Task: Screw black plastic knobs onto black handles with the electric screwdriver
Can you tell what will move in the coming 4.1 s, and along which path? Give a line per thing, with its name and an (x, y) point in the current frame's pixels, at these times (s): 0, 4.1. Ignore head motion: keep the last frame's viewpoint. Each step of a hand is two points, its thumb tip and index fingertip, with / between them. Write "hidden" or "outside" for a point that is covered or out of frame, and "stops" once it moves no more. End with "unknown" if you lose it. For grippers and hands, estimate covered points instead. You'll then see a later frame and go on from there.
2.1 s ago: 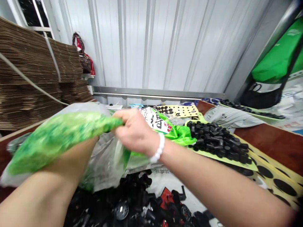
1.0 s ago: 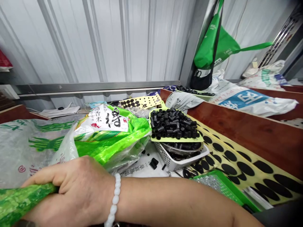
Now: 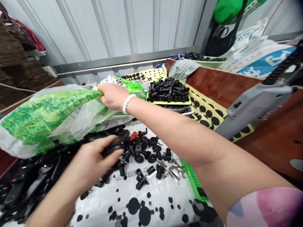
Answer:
green and clear plastic bag: (52, 118) (71, 112)
bunch of black plastic handles: (116, 144) (119, 160)
left hand: (120, 146)/(119, 136) (121, 170)/(121, 156)
right hand: (103, 97)/(101, 99) (178, 156)/(173, 147)

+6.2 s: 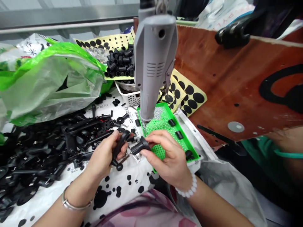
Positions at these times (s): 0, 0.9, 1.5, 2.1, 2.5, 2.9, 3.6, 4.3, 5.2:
grey electric screwdriver: (154, 64) (154, 64) (154, 64) (154, 64) (154, 64) (154, 64) (194, 83) (185, 95) (176, 105)
black plastic handle: (119, 148) (135, 160) (137, 162) (128, 168) (126, 171) (124, 165) (146, 173) (145, 170) (131, 156)
black plastic knob: (140, 147) (140, 148) (142, 149) (129, 160) (127, 167) (127, 155) (161, 163) (160, 161) hidden
left hand: (121, 130)/(132, 138) (140, 155)/(137, 137) (142, 154)/(143, 141) (126, 171)/(129, 155) (124, 174)/(127, 159) (123, 157)/(129, 147) (154, 159)/(155, 155) (152, 155)/(154, 155) (136, 145)/(136, 140)
right hand: (145, 152)/(146, 142) (140, 157)/(141, 145) (148, 152)/(148, 145) (134, 179)/(136, 151) (131, 179)/(129, 166) (154, 137)/(178, 104) (168, 104)/(170, 101) (163, 109)/(165, 112) (162, 94)/(155, 93)

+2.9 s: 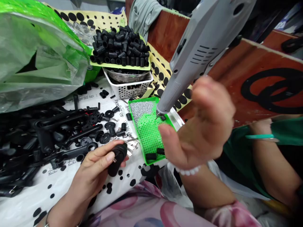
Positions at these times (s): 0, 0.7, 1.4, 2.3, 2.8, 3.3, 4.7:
grey electric screwdriver: (201, 54) (193, 78) (182, 89) (180, 95) (139, 103) (134, 107) (179, 92)
black plastic handle: (116, 161) (139, 166) (138, 163) (123, 151) (121, 152) stops
black plastic knob: (121, 150) (153, 156) (152, 155) hidden hidden hidden hidden
left hand: (116, 153)/(121, 142) (147, 152)/(147, 148) (145, 148)/(146, 148) (128, 140)/(127, 134) (128, 138)/(127, 135) (128, 139)/(129, 137) (125, 139)/(125, 135)
right hand: (156, 130)/(189, 93) (164, 97)/(166, 94) (158, 102)/(160, 106) (168, 82)/(157, 82) (135, 112)/(128, 101) (124, 125)/(122, 113) (158, 102)/(159, 94)

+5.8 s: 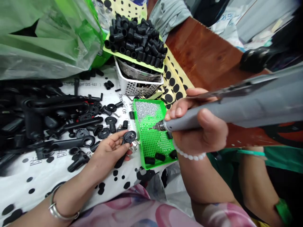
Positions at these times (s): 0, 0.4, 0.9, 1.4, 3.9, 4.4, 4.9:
grey electric screwdriver: hidden hidden hidden hidden hidden (271, 108) (272, 61)
black plastic handle: (124, 149) (124, 151) (124, 150) (124, 147) (43, 103) hidden hidden
black plastic handle: hidden hidden hidden hidden hidden (71, 96) (50, 92)
left hand: (135, 143)/(130, 133) (135, 143)/(132, 134) (136, 144)/(133, 135) (135, 145)/(132, 134) (42, 107)/(44, 94) (80, 107)/(81, 110) (61, 87)/(61, 81)
right hand: (200, 112)/(194, 94) (160, 137)/(153, 108) (157, 139)/(150, 113) (150, 136)/(144, 111) unknown

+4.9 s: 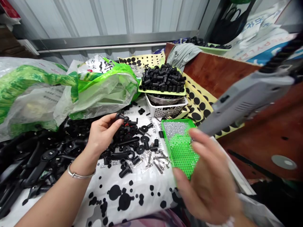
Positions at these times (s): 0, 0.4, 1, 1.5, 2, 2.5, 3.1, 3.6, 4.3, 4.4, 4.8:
black plastic handle: (118, 123) (119, 139) (127, 182) (107, 188) (102, 193) (106, 187) (119, 182) (131, 181) (150, 177) (152, 177) (165, 179)
black plastic knob: hidden hidden (145, 141) (145, 141) (139, 144) (138, 145) (129, 168) (138, 170) (152, 160) (154, 161) (168, 165)
left hand: (124, 120)/(122, 116) (119, 127)/(117, 133) (127, 171)/(129, 155) (117, 176)/(122, 167) (112, 179)/(119, 169) (116, 172)/(122, 163) (126, 178)/(129, 158) (134, 173)/(138, 160) (148, 160)/(154, 154) (150, 161)/(155, 155) (168, 164)/(171, 162)
right hand: (179, 171)/(198, 145) (135, 171)/(136, 147) (140, 170)/(136, 168) (147, 144)/(146, 141) (139, 149)/(139, 147) (137, 148)/(134, 144) (127, 173)/(125, 164) (144, 172)/(142, 162) unknown

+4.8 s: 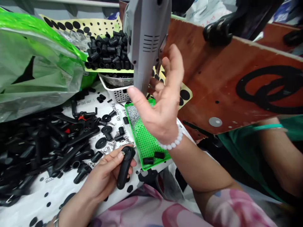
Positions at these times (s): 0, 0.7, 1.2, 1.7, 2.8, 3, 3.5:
grey electric screwdriver: (148, 43) (170, 88) (162, 92) (159, 93) hidden hidden hidden
black plastic handle: (125, 168) (136, 166) (133, 167) (132, 167) (137, 172) stops
black plastic knob: (130, 152) (148, 160) (148, 160) (148, 160) (150, 161) stops
left hand: (126, 153)/(132, 149) (143, 151)/(146, 148) (139, 152)/(144, 150) (139, 152)/(144, 150) (148, 157)/(146, 151) (148, 156)/(147, 151) (149, 157)/(148, 152)
right hand: (132, 85)/(186, 32) (144, 98)/(148, 91) (140, 103)/(143, 95) (137, 104)/(141, 97) (191, 150)/(173, 118) (191, 153)/(174, 120) (176, 153)/(167, 126)

